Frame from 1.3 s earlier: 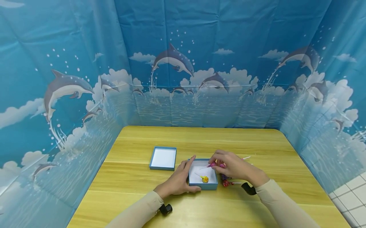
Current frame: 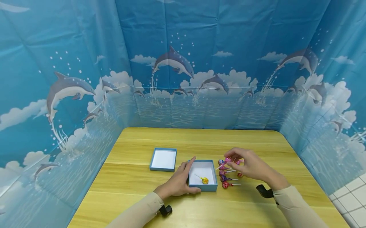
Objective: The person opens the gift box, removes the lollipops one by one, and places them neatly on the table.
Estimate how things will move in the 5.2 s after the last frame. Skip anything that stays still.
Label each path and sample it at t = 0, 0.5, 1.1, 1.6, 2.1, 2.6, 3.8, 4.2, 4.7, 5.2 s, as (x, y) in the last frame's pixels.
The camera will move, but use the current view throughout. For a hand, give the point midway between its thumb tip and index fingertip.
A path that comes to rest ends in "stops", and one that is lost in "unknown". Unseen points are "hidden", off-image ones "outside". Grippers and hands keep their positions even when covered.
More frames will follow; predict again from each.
pink lollipop: (228, 160) (234, 161) (240, 162) (244, 166) (246, 170) (244, 175) (242, 178) (242, 178) hidden hidden
right hand: (231, 161) (237, 161) (243, 162) (247, 165) (247, 170) (247, 176) (245, 179) (245, 178) (241, 175) (232, 170)

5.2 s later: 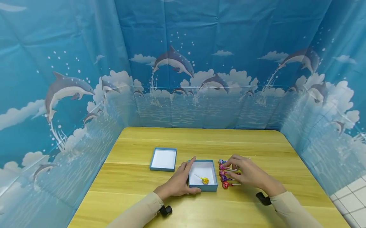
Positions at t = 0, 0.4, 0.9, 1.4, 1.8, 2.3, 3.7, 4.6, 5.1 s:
yellow lollipop: (205, 181) (205, 181) (205, 181) (205, 181) (205, 181) (203, 180) (204, 175) (207, 173) (210, 172)
right hand: (232, 171) (220, 170) (211, 172) (207, 178) (207, 180) (208, 182) (208, 177) (211, 175) (214, 173)

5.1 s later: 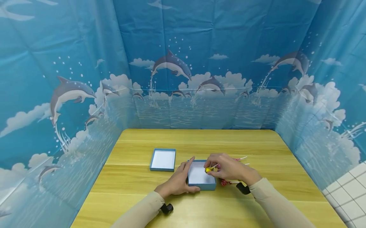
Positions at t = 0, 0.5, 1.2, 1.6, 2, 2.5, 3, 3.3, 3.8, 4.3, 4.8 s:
yellow lollipop: (208, 170) (212, 170) (217, 170) (221, 170) (226, 170) (231, 172) (236, 174) (239, 175) (242, 178) (243, 181) (243, 182)
right hand: (212, 171) (216, 171) (221, 171) (225, 171) (230, 172) (235, 173) (240, 175) (242, 176) (246, 180) (246, 182) (247, 184)

